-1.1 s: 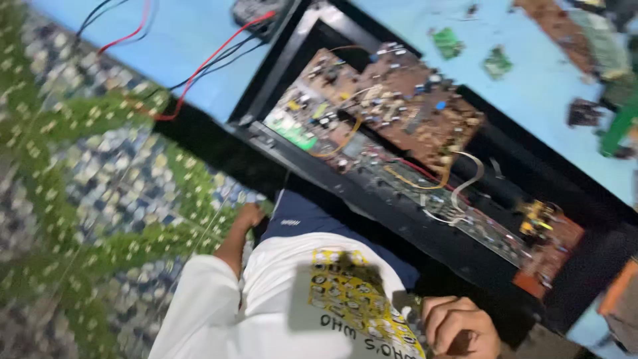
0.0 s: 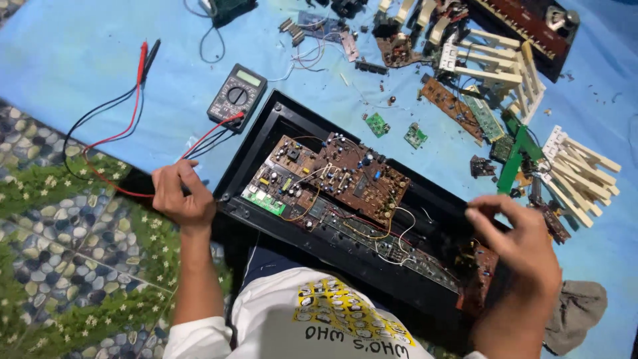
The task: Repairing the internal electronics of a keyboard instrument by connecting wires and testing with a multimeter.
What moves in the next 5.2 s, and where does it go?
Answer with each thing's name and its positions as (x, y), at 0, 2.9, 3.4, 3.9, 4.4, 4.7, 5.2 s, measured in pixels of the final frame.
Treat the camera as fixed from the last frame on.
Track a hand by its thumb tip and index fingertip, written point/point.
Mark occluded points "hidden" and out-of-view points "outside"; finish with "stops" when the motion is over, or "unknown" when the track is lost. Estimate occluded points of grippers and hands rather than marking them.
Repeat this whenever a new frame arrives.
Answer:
small yellow circuit board: (467, 254) (511, 201) (497, 207) (491, 209) (491, 212) (476, 210) (476, 210)
right hand: (475, 217)/(475, 203) (484, 221)/(490, 217) (476, 224)/(487, 219) (479, 223)/(488, 220) (492, 225)/(500, 218) (522, 222)/(529, 216) (510, 143)/(517, 132)

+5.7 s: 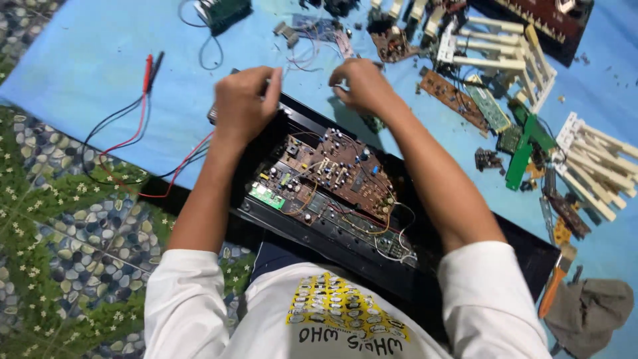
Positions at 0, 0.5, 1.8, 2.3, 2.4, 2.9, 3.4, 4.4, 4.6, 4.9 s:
thin yellow wire: hidden hidden hidden hidden hidden (413, 100) (483, 190) (478, 286) (478, 281) (461, 285)
thin white wire: (287, 66) (291, 68) (309, 68) (312, 71) (312, 71) (312, 71) hidden hidden hidden hidden
left hand: (276, 72)/(276, 77) (245, 104)/(249, 113) (254, 125)/(256, 130) (259, 128)/(261, 133) (261, 128)/(263, 132) (335, 124)/(326, 89) (443, 207)/(448, 195) (434, 273)/(444, 270) (441, 280)/(444, 278) (455, 276)/(451, 284)
right hand: (339, 90)/(334, 86) (314, 75)/(312, 66) (331, 61)/(332, 58) (366, 54)/(366, 54) (371, 64)/(368, 59) (399, 110)/(394, 103) (494, 192)/(490, 183) (513, 303)/(516, 296) (494, 304)/(505, 289) (459, 291)/(461, 286)

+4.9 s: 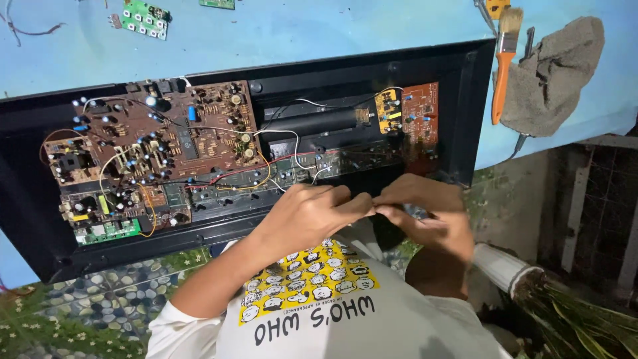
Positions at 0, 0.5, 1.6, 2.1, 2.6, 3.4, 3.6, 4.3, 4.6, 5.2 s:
thin yellow wire: (377, 206) (378, 149) (382, 131) (382, 132) (400, 120) (416, 84) (410, 88) hidden hidden hidden
small yellow circuit board: (389, 111) (389, 111) (389, 111) (389, 111) (389, 111) (389, 111) (389, 111) (389, 111) (376, 61) (389, 49)
left hand: (362, 210)/(366, 210) (325, 187)/(333, 179) (328, 227)/(324, 221) (323, 220)/(318, 222) (326, 213)/(321, 214) (322, 210)/(312, 211) (323, 210)/(311, 211) (364, 130)/(375, 114) (374, 112)/(377, 93) (396, 86)/(390, 82)
right hand: (378, 212)/(379, 203) (422, 143)/(424, 144) (401, 131)/(399, 130) (395, 135)/(392, 133) (402, 128)/(398, 125) (402, 110)/(401, 109) (402, 112)/(401, 110) (407, 100)/(404, 94) (404, 86)/(401, 79) (415, 81)/(414, 76)

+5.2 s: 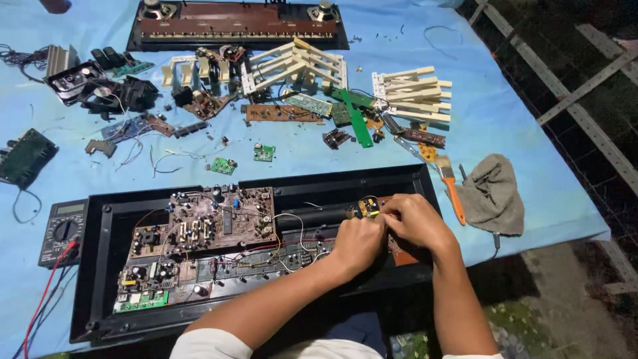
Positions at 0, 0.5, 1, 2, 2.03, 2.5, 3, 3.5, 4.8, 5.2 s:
left hand: (379, 226)/(376, 226) (388, 227)/(377, 226) (386, 225)/(380, 226) (387, 234)/(379, 235) (386, 235)/(379, 235) (389, 233)/(379, 235) (391, 233)/(379, 237) (387, 235)/(378, 238) stops
right hand: (386, 218)/(385, 216) (396, 215)/(392, 213) (400, 219)/(394, 214) (418, 222)/(413, 215) (417, 222)/(411, 215) (410, 220)/(401, 211) (408, 223)/(401, 213) (407, 227)/(401, 221) stops

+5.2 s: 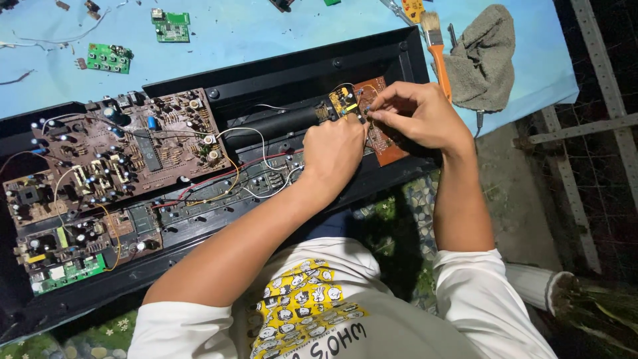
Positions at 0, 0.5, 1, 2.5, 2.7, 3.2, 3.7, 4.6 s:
thin yellow wire: (367, 87) (367, 88) (369, 92) (370, 92) (370, 90) (368, 91) (368, 88) (343, 87)
left hand: (356, 127)/(346, 133) (355, 129)/(347, 133) (349, 131)/(346, 134) (360, 129)/(345, 135) (349, 131)/(345, 136) (349, 130)/(344, 135) (332, 172)/(308, 140) (274, 282)/(268, 264)
right hand: (380, 118)/(375, 107) (376, 121)/(370, 112) (375, 127)/(372, 118) (373, 129)/(374, 115) (374, 127)/(383, 114) (378, 125)/(380, 105) (382, 127)/(379, 86) (350, 115)/(350, 107)

